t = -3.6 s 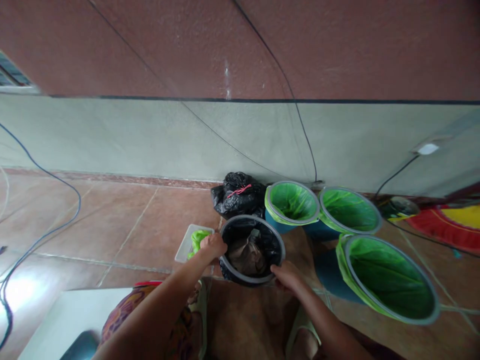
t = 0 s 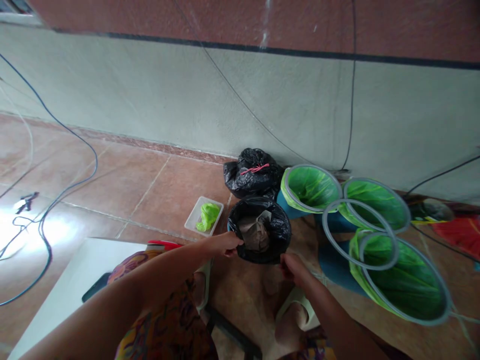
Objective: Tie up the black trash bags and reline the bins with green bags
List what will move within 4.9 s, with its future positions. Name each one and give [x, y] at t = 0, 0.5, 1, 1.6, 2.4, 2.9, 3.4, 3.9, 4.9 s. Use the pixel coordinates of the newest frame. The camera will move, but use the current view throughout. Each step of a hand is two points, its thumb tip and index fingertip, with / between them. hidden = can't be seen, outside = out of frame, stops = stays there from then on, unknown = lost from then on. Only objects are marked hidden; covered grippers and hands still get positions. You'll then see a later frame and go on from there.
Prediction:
left hand: [244, 245]/[241, 246] [240, 222]/[238, 227] [233, 212]/[231, 216] [231, 218]/[229, 215] [237, 212]/[242, 205] [233, 210]/[238, 208] [223, 214]/[225, 212] [230, 205]/[233, 207] [251, 206]/[254, 197]

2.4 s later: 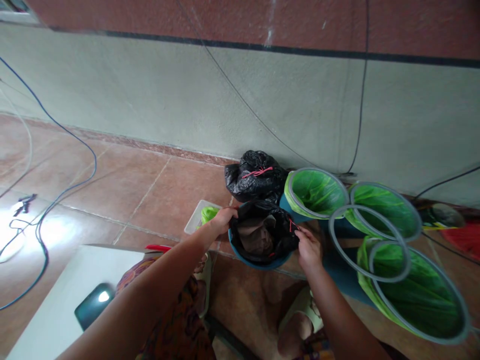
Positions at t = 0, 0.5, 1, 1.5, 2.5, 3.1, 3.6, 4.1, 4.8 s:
black drawstring trash bag: [262, 233] [266, 230] [265, 230] [267, 231] [266, 232] [269, 232] [268, 233] [269, 232] [273, 239]
left hand: [240, 218]/[245, 211] [235, 217]/[240, 214] [225, 219]/[227, 218] [232, 211]/[236, 213] [254, 212]/[257, 202] [254, 212]/[251, 199] [249, 204]/[247, 206] [256, 189]/[258, 192] [293, 205]/[287, 207]
right hand: [296, 230]/[296, 228] [304, 227]/[304, 226] [325, 229]/[326, 229] [311, 225]/[311, 222] [303, 238]/[302, 235] [306, 250]/[304, 243] [307, 255]/[302, 250] [296, 277]/[292, 267] [303, 238]/[299, 234]

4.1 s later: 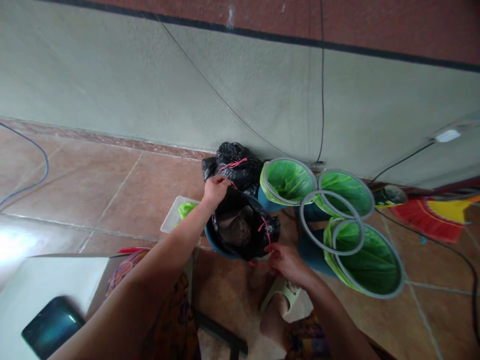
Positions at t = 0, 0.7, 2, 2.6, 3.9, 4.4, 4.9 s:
black drawstring trash bag: [242, 223] [238, 229] [242, 234] [241, 232] [241, 236] [241, 232] [241, 231]
left hand: [228, 181]/[231, 185] [254, 194]/[251, 197] [264, 196]/[270, 197] [251, 198]/[255, 205] [251, 215]/[253, 220] [249, 206]/[247, 212] unknown
right hand: [268, 262]/[264, 254] [265, 225]/[263, 222] [257, 209]/[255, 212] [265, 217]/[262, 213] [253, 215]/[250, 216] [265, 216]/[259, 219] [268, 215]/[265, 221]

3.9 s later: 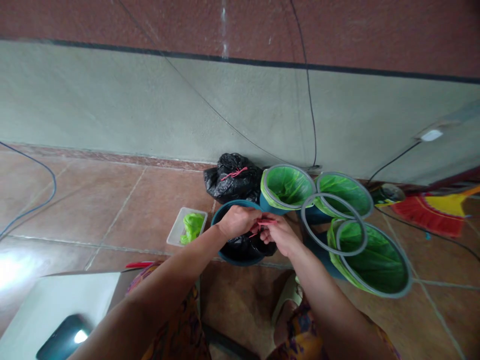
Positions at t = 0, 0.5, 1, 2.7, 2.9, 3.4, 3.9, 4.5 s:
left hand: [256, 221]/[257, 226] [253, 213]/[251, 218] unknown
right hand: [258, 221]/[255, 222] [269, 222]/[264, 225] [272, 220]/[269, 226] [264, 222]/[260, 219] [264, 222]/[257, 221] [260, 219]/[259, 222] [264, 221]/[261, 224] [261, 230]/[258, 229]

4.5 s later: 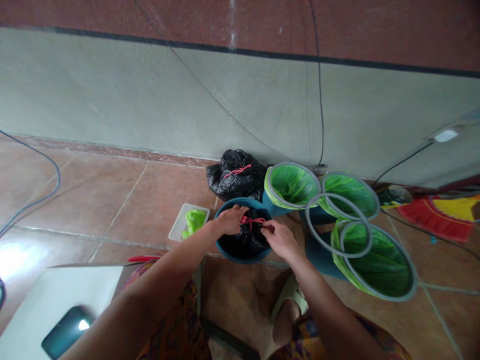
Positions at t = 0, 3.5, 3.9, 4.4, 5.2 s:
black drawstring trash bag: [248, 233] [196, 187] stops
green plastic bag: [193, 222] hidden [232, 217] [260, 217] [250, 207]
left hand: [242, 227]/[250, 213] [156, 173]/[157, 167] [213, 211]/[224, 202] [215, 192]/[211, 194] [238, 190]/[241, 191]
right hand: [264, 229]/[261, 228] [181, 208]/[184, 210] [252, 189]/[257, 186] [300, 198]/[299, 197] [267, 214]/[260, 206]

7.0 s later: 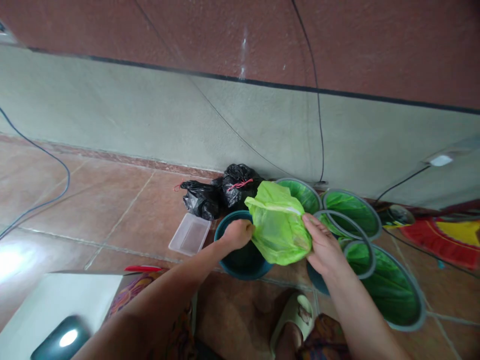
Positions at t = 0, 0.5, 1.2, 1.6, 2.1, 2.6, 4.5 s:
green plastic bag: [278, 224] [272, 246] [264, 233] [267, 226] [268, 206] [264, 213] [249, 258]
left hand: [253, 227]/[253, 234] [235, 212]/[240, 208] [244, 228]/[238, 227] [226, 200]/[227, 204] [201, 185]/[201, 187] [206, 194]/[209, 194] [232, 265]/[233, 266]
right hand: [302, 217]/[296, 218] [307, 224]/[296, 226] [275, 234]/[273, 234] [305, 216]/[300, 223] unknown

